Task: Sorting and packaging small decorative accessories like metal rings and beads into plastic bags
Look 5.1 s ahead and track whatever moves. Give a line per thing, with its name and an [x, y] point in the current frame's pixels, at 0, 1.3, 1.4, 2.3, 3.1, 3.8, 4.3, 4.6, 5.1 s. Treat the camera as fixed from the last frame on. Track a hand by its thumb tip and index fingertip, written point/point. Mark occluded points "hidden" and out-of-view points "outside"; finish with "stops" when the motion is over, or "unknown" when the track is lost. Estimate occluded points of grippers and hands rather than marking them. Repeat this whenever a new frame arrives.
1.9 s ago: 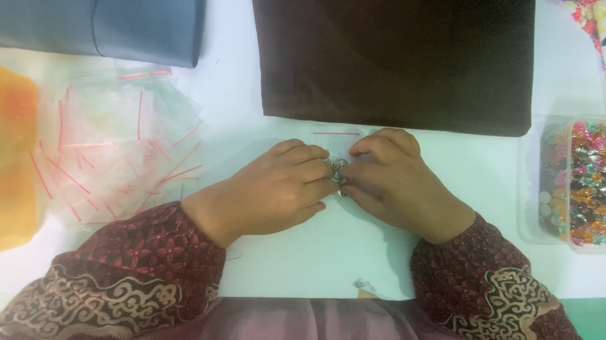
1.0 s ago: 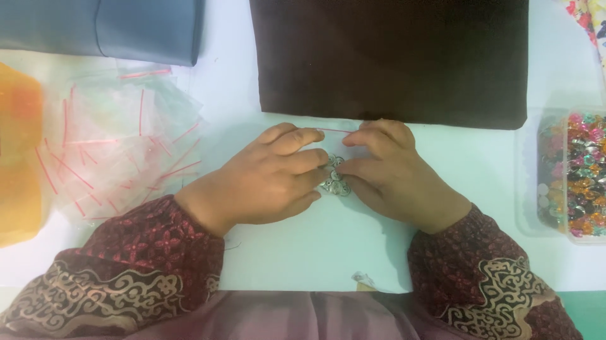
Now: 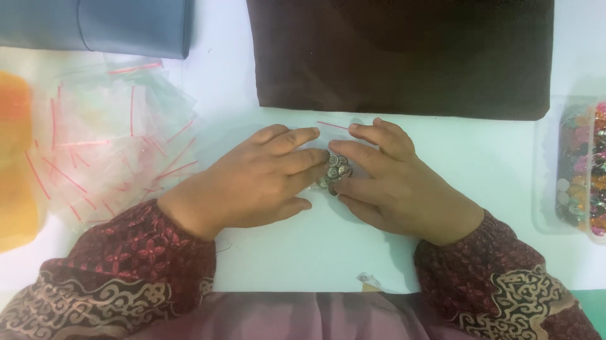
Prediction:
small zip bag of silver buttons: [334, 159] [331, 170] [330, 172] [334, 172] [331, 172] [325, 167] [326, 158] [314, 149] [322, 135]
left hand: [308, 201]/[322, 169] [316, 174]/[309, 183] [309, 168]/[310, 182] [314, 174]/[297, 196] [312, 169]/[320, 173] [296, 176]/[301, 173] [304, 155]/[308, 113] [306, 146]/[311, 142] [308, 141]/[314, 135]
right hand: [339, 188]/[345, 193] [351, 177]/[344, 187] [354, 172]/[346, 190] [338, 197]/[341, 204] [342, 172]/[337, 169] [345, 145]/[343, 124] [341, 137]/[342, 137] [332, 148]/[346, 123] [349, 133]/[350, 139]

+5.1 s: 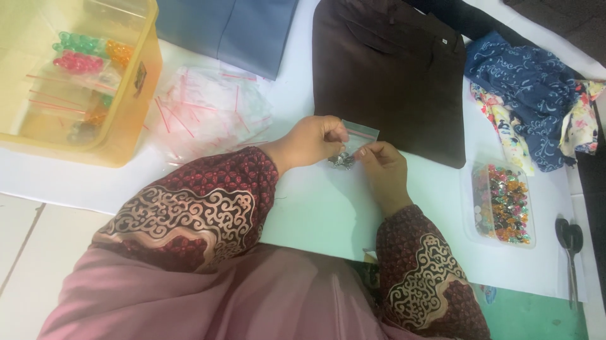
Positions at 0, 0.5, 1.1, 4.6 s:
small zip bag of silver buttons: [348, 145] [351, 147] [127, 47] hidden
left hand: [340, 147]/[345, 143] [345, 141]/[350, 139] [92, 47]/[77, 46] [351, 276]/[353, 279]
right hand: [364, 148]/[364, 152] [364, 153]/[365, 152] [157, 31]/[156, 25] [522, 200]/[515, 186]

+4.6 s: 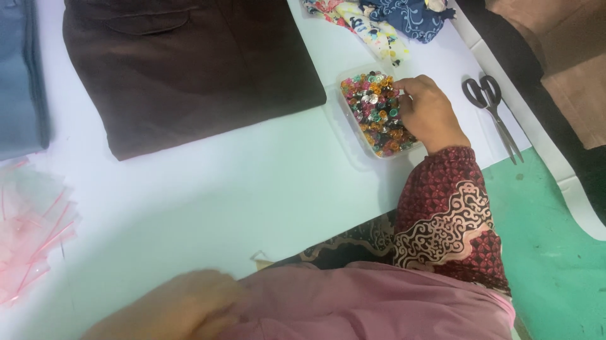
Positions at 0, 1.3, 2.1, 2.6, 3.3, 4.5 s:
left hand: [247, 299]/[257, 296] [336, 158]/[352, 133] [335, 158]/[349, 134] [336, 156]/[349, 135] [215, 184]/[222, 166] [359, 108]/[361, 105]
right hand: [405, 97]/[393, 86] [359, 117]/[356, 98] [369, 84]/[360, 79] [371, 93]/[360, 83] [227, 172]/[228, 173] [371, 98]/[362, 93]

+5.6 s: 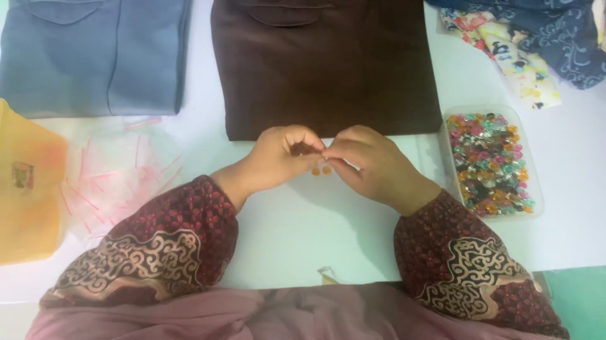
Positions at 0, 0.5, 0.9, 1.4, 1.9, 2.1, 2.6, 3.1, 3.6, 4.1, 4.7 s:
left hand: [326, 161]/[327, 154] [313, 173]/[308, 167] [314, 173]/[313, 163] [391, 185]/[392, 175] [490, 159]/[490, 159] [488, 163]/[484, 165] [490, 156]/[482, 157] [492, 160]/[493, 164] [483, 161]/[478, 164] [304, 180]/[302, 187] [256, 271]/[308, 270]
right hand: [334, 156]/[329, 159] [323, 167]/[316, 167] [322, 173]/[316, 173] [494, 137]/[483, 130] [521, 153]/[509, 142] [518, 150]/[509, 146] [523, 150]/[515, 144] [529, 165]/[521, 158] [530, 168]/[523, 160] [342, 170]/[335, 182] [329, 170]/[321, 172]

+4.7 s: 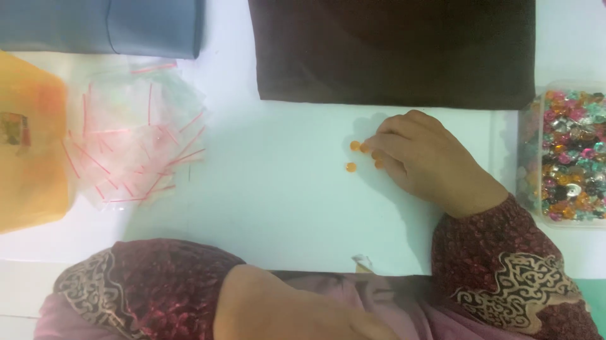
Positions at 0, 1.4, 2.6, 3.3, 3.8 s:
left hand: [328, 330]/[379, 312] [348, 303]/[398, 285] [373, 202]/[382, 169] [595, 188]/[573, 179] [557, 176]/[553, 174]
right hand: [380, 152]/[370, 152] [403, 147]/[380, 147] [414, 164]/[404, 177] [598, 193]/[592, 194] [591, 191]/[591, 184]

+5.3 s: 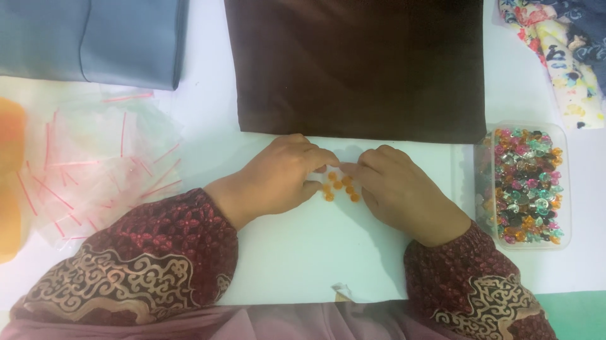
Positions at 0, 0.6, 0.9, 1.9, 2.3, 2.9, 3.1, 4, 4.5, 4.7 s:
left hand: [317, 183]/[332, 167] [317, 190]/[329, 178] [316, 193]/[331, 180] [314, 187]/[331, 186] [316, 188]/[330, 180] [325, 195]/[352, 192] [356, 210]/[378, 207] [489, 181]/[487, 185] [501, 186]/[494, 187] [495, 189]/[484, 190]
right hand: [361, 180]/[352, 177] [364, 185]/[351, 183] [362, 202]/[351, 188] [362, 197]/[357, 188] [361, 195]/[356, 187] [377, 207]/[381, 201] [463, 228]/[462, 228] [539, 228]/[531, 216] [543, 227]/[546, 220] [528, 222]/[535, 218]

